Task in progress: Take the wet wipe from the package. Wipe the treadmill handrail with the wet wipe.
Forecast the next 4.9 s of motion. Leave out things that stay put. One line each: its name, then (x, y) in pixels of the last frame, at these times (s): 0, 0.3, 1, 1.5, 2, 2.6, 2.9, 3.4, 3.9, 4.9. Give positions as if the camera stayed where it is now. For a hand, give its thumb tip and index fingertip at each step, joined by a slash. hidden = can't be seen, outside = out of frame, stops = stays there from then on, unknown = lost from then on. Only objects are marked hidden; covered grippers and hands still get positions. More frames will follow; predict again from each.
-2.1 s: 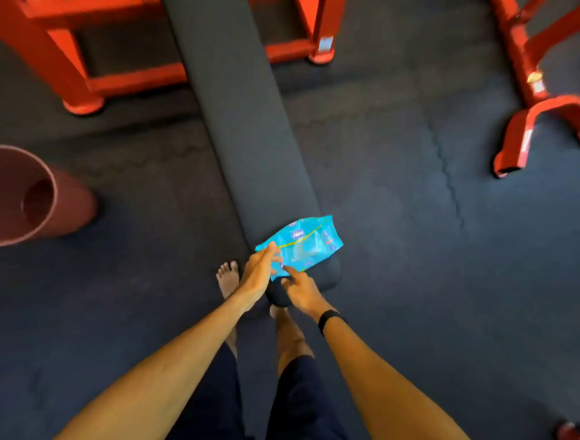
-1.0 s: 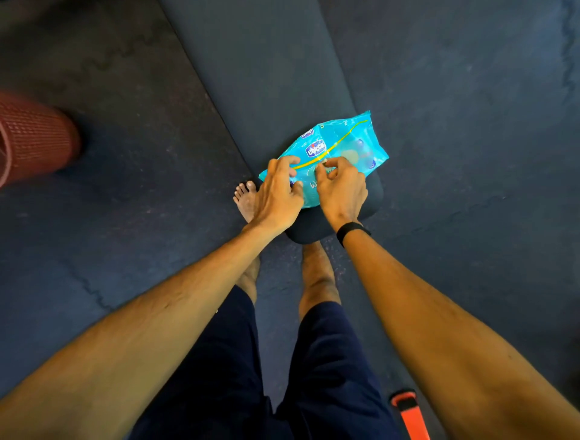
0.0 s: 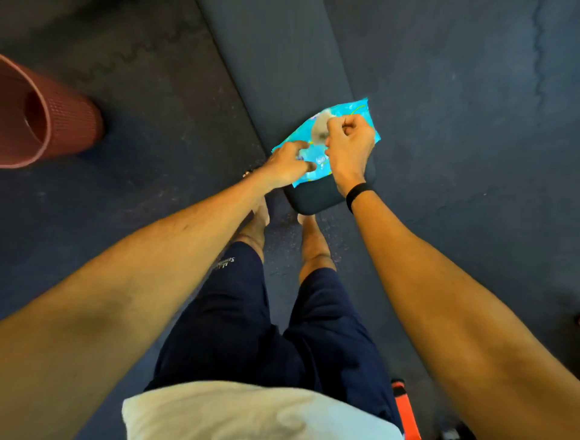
white wet wipe: (322, 126) (244, 55) outside outside outside outside outside outside outside outside
left hand: (312, 157)/(306, 142) (220, 34)/(234, 43) unknown
right hand: (328, 121)/(331, 129) (255, 31)/(258, 46) unknown

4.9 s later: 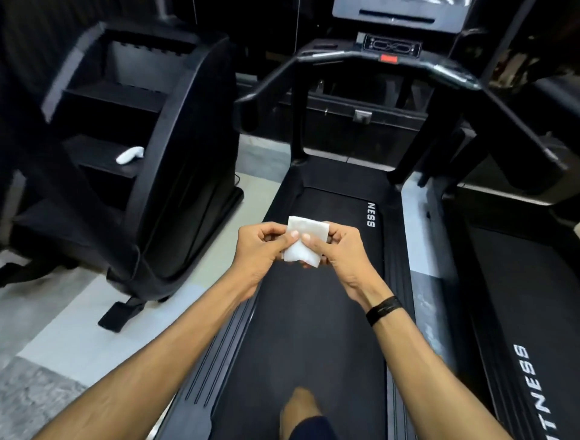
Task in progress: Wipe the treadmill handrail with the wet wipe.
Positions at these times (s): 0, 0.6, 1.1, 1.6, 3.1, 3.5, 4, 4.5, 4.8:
white wet wipe: (305, 241) (326, 69) (271, 59) (250, 60) (238, 90) stops
left hand: (295, 236)/(294, 237) (316, 61)/(311, 74) (230, 50)/(238, 59) (205, 75)/(215, 86) (187, 102)/(198, 106) (188, 101)/(201, 101) (186, 101)/(198, 106) (193, 98)/(203, 100) (192, 101)/(201, 101)
right hand: (304, 237)/(302, 232) (322, 51)/(320, 59) (272, 57)/(267, 52) (252, 58)/(243, 55) (244, 83)/(230, 102) (266, 88)/(237, 89) (240, 91)/(226, 112) (252, 86)/(236, 101) (257, 83)/(232, 98)

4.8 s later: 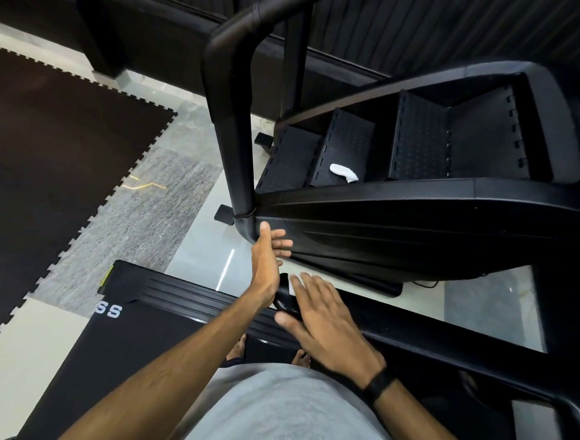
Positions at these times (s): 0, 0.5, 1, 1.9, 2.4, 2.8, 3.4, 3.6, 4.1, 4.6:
white wet wipe: (293, 286) (287, 272) (297, 278) (335, 314) (329, 314) (318, 289) (324, 290) (335, 310) (322, 289) hidden
left hand: (262, 225)/(288, 233) (262, 227)/(286, 235) (264, 225)/(289, 235) (305, 224)/(318, 243) (313, 236)/(323, 255) (311, 235)/(320, 251) (312, 237)/(319, 257) (312, 236)/(319, 254) stops
right hand: (280, 316)/(292, 275) (284, 278)/(287, 277) (282, 291)/(300, 271) (322, 353)/(339, 303) (302, 358)/(326, 304) (292, 307)/(322, 280) (306, 302)/(330, 281) (312, 350)/(333, 303) (302, 321)/(326, 286) (318, 286)/(337, 288)

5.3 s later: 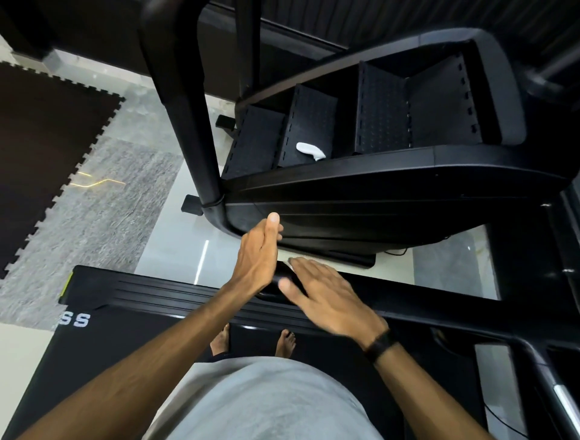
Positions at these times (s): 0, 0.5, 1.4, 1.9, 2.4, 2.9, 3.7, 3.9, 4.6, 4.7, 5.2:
white wet wipe: hidden hidden (315, 270) (287, 278) (259, 281) (329, 273) (342, 290) (392, 309) (423, 300) (417, 290) (420, 292)
left hand: (271, 213)/(286, 231) (268, 212)/(286, 228) (249, 211)/(277, 222) (226, 194)/(253, 211) (252, 206)/(271, 224) (280, 220)/(293, 235) (330, 239)/(334, 247) (339, 245)/(335, 248) (348, 250)/(324, 247) stops
right hand: (285, 287)/(291, 262) (277, 257)/(285, 271) (300, 270)/(307, 266) (274, 303)/(285, 254) (243, 314)/(259, 268) (302, 284)/(330, 256) (309, 315)/(336, 281) (369, 336)/(388, 299) (416, 316)/(413, 288) (413, 286)/(406, 286) (416, 300)/(407, 282)

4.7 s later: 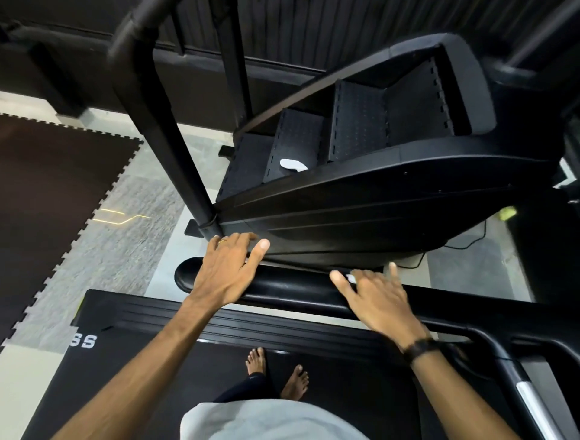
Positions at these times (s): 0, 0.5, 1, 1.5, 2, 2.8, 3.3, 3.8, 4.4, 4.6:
white wet wipe: (353, 279) (352, 280) (317, 274) (253, 274) (279, 280) (371, 287) (335, 294) (321, 283) (318, 281) (367, 284)
left hand: (264, 238)/(259, 243) (264, 236)/(257, 245) (250, 230)/(253, 241) (231, 222)/(246, 237) (272, 223)/(278, 236) (286, 236)/(290, 250) (306, 241)/(305, 251) (313, 256)/(299, 253) (313, 257)/(300, 252) (311, 251)/(301, 253)
right hand: (335, 271)/(352, 279) (333, 283)/(350, 273) (300, 288)/(317, 267) (245, 289)/(257, 266) (254, 308)/(281, 272) (351, 305)/(378, 280) (318, 317)/(348, 282) (298, 307)/(325, 276) (296, 301)/(322, 272) (349, 295)/(373, 277)

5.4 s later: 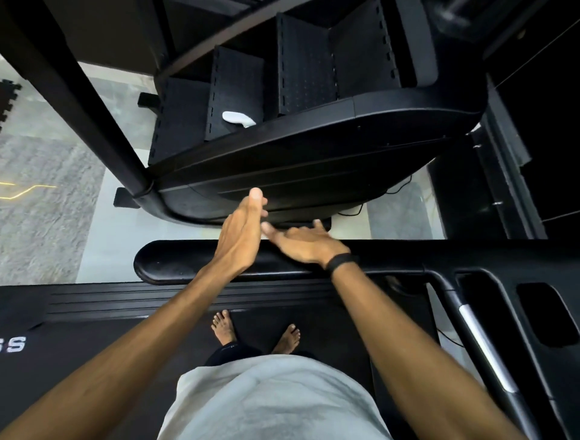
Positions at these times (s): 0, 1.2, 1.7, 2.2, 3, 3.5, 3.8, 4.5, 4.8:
white wet wipe: hidden hidden hidden hidden hidden hidden (418, 252) (397, 240) hidden
left hand: (253, 187)/(272, 202) (327, 212)/(297, 219) (332, 210)/(307, 226) (325, 210)/(311, 228) (310, 199)/(299, 221) (365, 198)/(347, 218) (370, 192)/(343, 215) (358, 188)/(340, 207) (357, 188)/(340, 206)
right hand: (265, 226)/(282, 241) (341, 274)/(344, 241) (345, 254)/(351, 241) (347, 227)/(346, 242) (297, 251)/(298, 251) (373, 259)/(372, 234) (411, 280)/(410, 246) (388, 239)/(383, 241) (330, 242)/(335, 251)

